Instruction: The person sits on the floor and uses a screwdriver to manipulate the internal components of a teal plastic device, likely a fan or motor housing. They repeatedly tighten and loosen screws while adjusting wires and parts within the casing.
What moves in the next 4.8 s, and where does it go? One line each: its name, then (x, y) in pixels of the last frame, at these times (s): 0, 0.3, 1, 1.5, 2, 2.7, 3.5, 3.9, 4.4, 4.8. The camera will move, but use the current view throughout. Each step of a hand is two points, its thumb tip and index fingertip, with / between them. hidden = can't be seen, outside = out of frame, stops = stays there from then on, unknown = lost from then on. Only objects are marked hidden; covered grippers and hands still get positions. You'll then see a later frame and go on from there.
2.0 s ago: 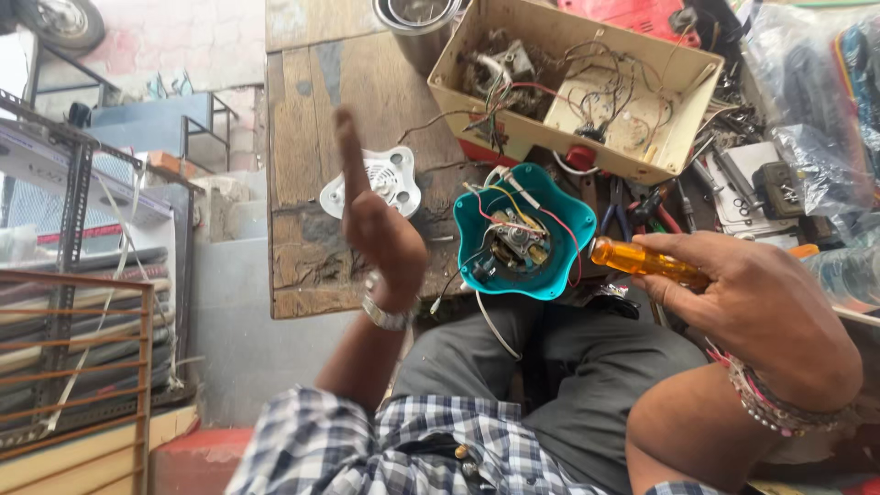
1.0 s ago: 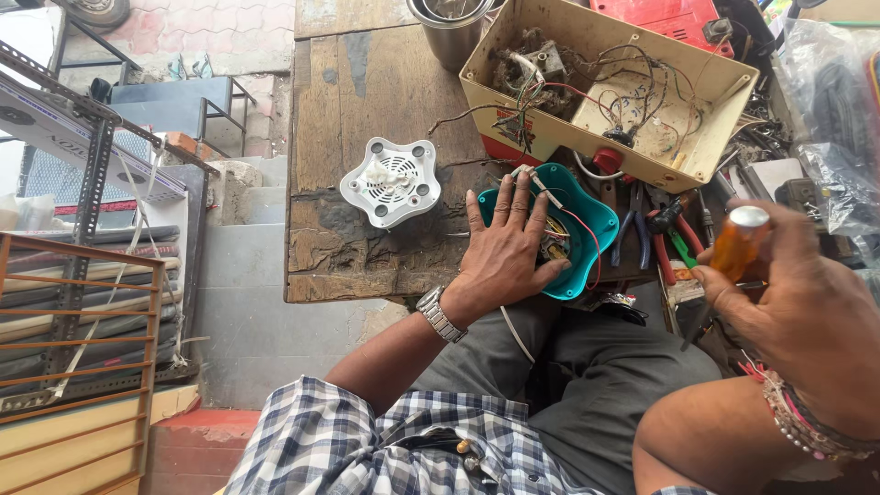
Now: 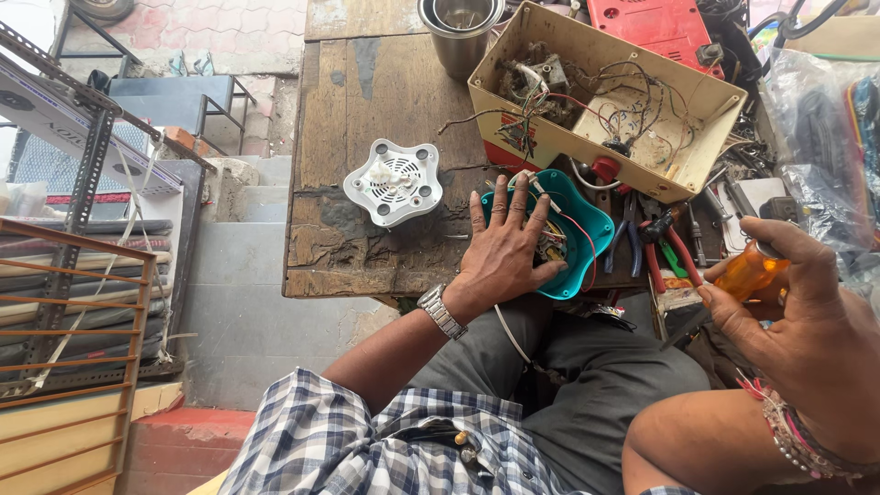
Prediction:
orange-handled screwdriver: (736, 282) (744, 278) (774, 247) (791, 227) (665, 240) (643, 236) (642, 243) (643, 237) (644, 238) (652, 237)
left hand: (565, 269)/(543, 194) (563, 267)/(541, 191) (566, 267)/(547, 191) (562, 267)/(542, 193) (560, 269)/(544, 194) (563, 263)/(551, 193) (562, 262)/(549, 193) (560, 255)/(549, 196) (549, 238)/(542, 223) (554, 235)/(545, 224)
right hand: (709, 299)/(758, 227) (713, 286)/(773, 216) unknown

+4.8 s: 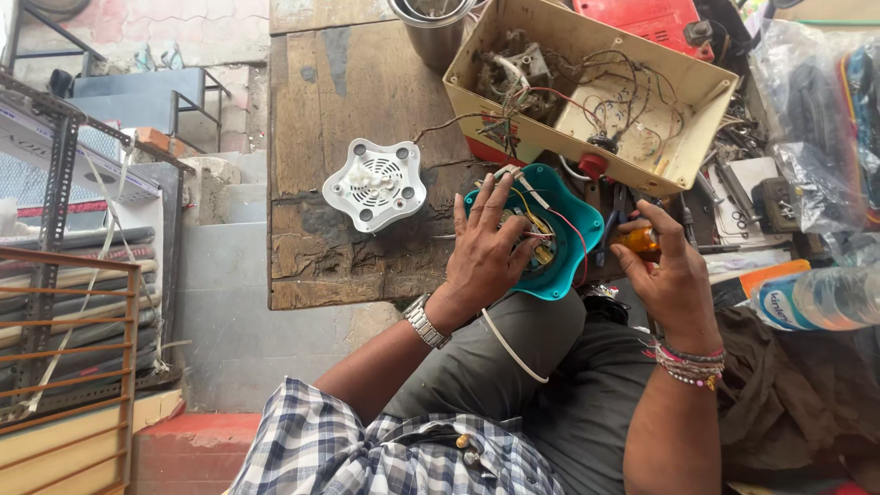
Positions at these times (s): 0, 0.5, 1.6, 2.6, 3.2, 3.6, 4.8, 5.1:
orange-handled screwdriver: (634, 242) (629, 247) (625, 247) (623, 244) (608, 251) (684, 211) (654, 231) (643, 234)
left hand: (536, 245)/(526, 234) (539, 253)/(522, 243) (529, 246)/(521, 241) (525, 245)/(513, 240) (524, 245)/(513, 239) (322, 195)/(346, 143) (458, 217)/(478, 221) (404, 197)/(441, 192)
right hand: (614, 252)/(644, 205) (609, 255)/(637, 208) (605, 256)/(631, 211) (603, 253)/(635, 206) (589, 259)/(602, 239) (667, 209)/(669, 201) (633, 229)/(661, 213) (619, 229)/(646, 216)

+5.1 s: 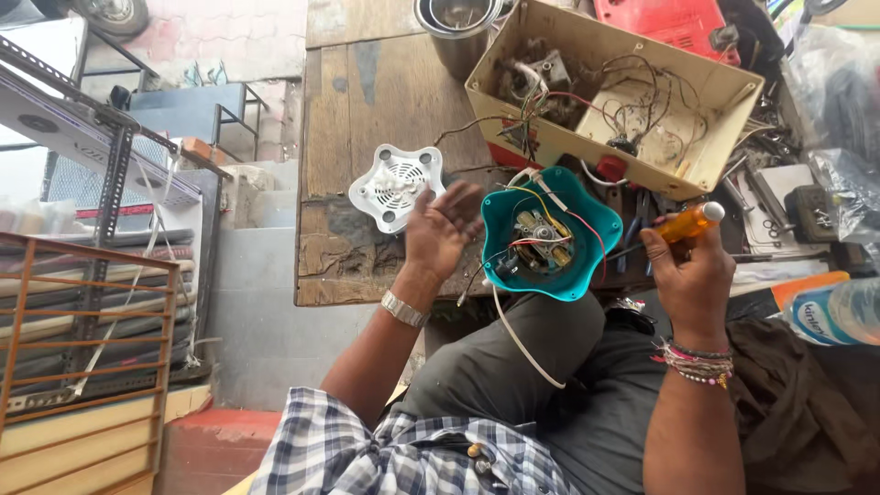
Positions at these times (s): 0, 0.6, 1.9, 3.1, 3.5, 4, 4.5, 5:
orange-handled screwdriver: (670, 231) (662, 226) (660, 228) (658, 229) (668, 226) (654, 240) (651, 233) (648, 226)
left hand: (425, 186)/(463, 182) (484, 210)/(489, 197) (473, 206)/(481, 216) (428, 201)/(418, 183) (538, 286)/(528, 224) (566, 289)/(556, 217) (547, 250)/(541, 204) (548, 246)/(532, 216)
right hand: (645, 225)/(674, 212) (635, 229)/(662, 219) (632, 230)/(658, 219) (633, 233)/(659, 220) (642, 231)/(730, 191) (638, 243)/(707, 204) (633, 238)/(672, 200) (629, 232)/(661, 195)

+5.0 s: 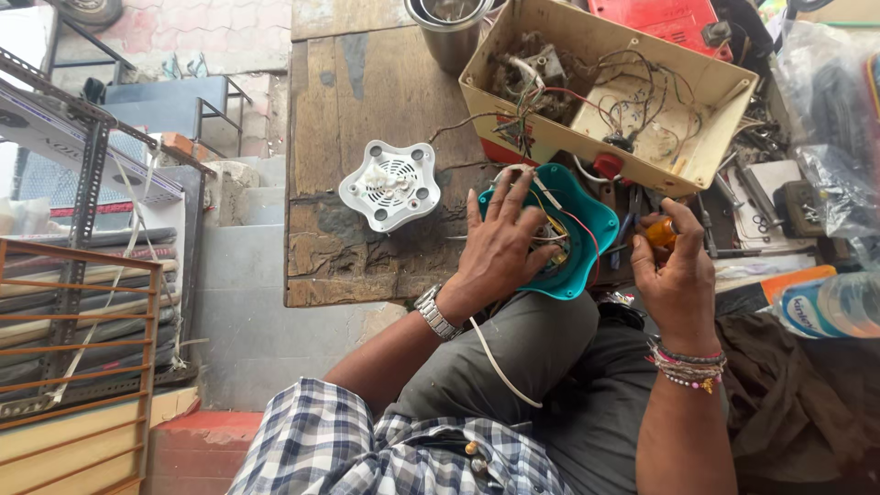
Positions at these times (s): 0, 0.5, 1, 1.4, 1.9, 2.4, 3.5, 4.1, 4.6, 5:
orange-handled screwdriver: (656, 235) (657, 234) (652, 235) (666, 246) (671, 251) (668, 245) (668, 223) (661, 215) (659, 215) (637, 210)
teal and white mixer motor housing with cord: (554, 232) (554, 232) (554, 232) (554, 232) (554, 232) (554, 232) (579, 225) (576, 223) stops
left hand: (555, 252)/(539, 222) (567, 257)/(557, 239) (564, 256)/(553, 240) (564, 252)/(554, 237) (563, 251)/(558, 235) (563, 250)/(562, 230) (551, 244)/(577, 209) (552, 248)/(578, 215) (552, 247)/(577, 214) (544, 233)/(568, 206)
right hand: (636, 241)/(669, 205) (637, 238)/(666, 207) (632, 236)/(660, 206) (643, 245)/(675, 220) (648, 250)/(681, 227) (646, 243)/(693, 216) (644, 223)/(686, 199) (635, 215)/(670, 188) (632, 217)/(667, 189) (606, 212)/(643, 186)

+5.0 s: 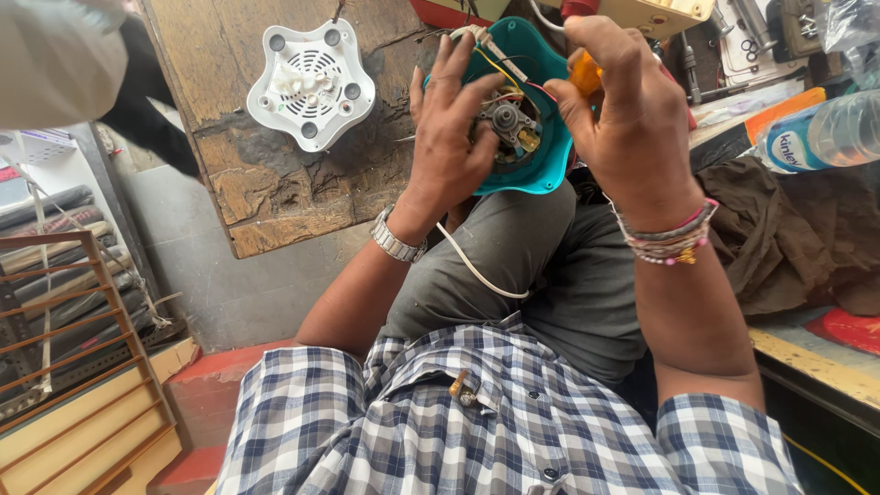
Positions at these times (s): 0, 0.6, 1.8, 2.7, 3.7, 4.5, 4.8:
orange-handled screwdriver: (586, 74) (590, 94) (567, 89) (551, 92) (581, 98) (811, 105) (797, 97)
teal and white mixer motor housing with cord: (506, 110) (508, 112) (499, 117) (491, 116) (479, 117) (494, 125) (496, 101)
left hand: (478, 126)/(499, 82) (458, 120)/(476, 78) (466, 133)/(467, 75) (460, 138)/(465, 76) (523, 211)/(516, 191) (403, 103)/(423, 107) (422, 94)/(446, 101)
right hand: (546, 86)/(588, 37) (641, 43)/(613, 46) (608, 8)/(582, 56) (571, 40)/(564, 68) (538, 118)/(559, 88) (873, 115)/outside (833, 97)/(851, 76)

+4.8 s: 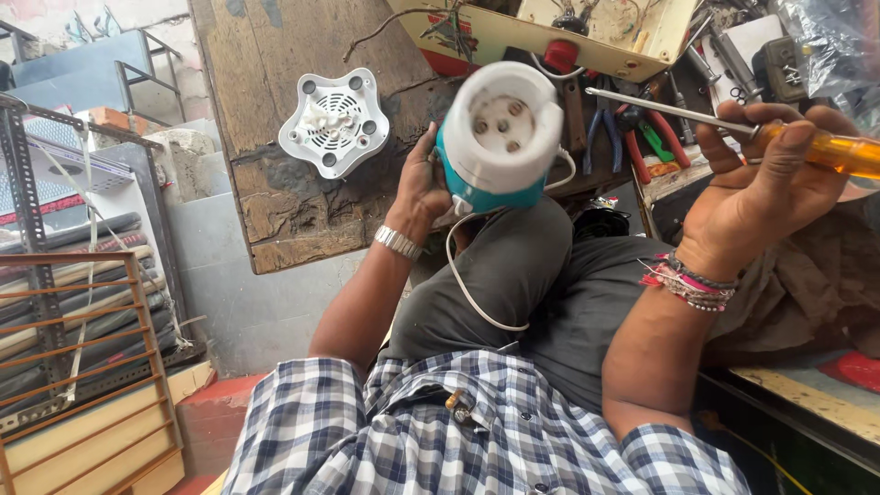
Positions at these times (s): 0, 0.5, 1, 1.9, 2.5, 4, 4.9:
orange-handled screwdriver: (763, 136) (734, 133) (732, 138) (744, 128) (746, 142) (675, 134) (667, 127)
teal and white mixer motor housing with cord: (499, 139) (507, 141) (513, 143) (507, 122) (519, 117) (495, 126) (496, 136)
left hand: (432, 130)/(454, 137) (444, 115)/(470, 122) (446, 117)/(465, 131) (499, 142)/(516, 44) (543, 159)/(530, 61) (515, 152)/(490, 98) (511, 159)/(491, 94)
right hand: (792, 136)/(811, 120) (766, 128)/(779, 117) (767, 135)/(781, 120) (782, 130)/(794, 116) (754, 135)/(860, 131) (663, 171)/(674, 151) (746, 137)/(765, 125)

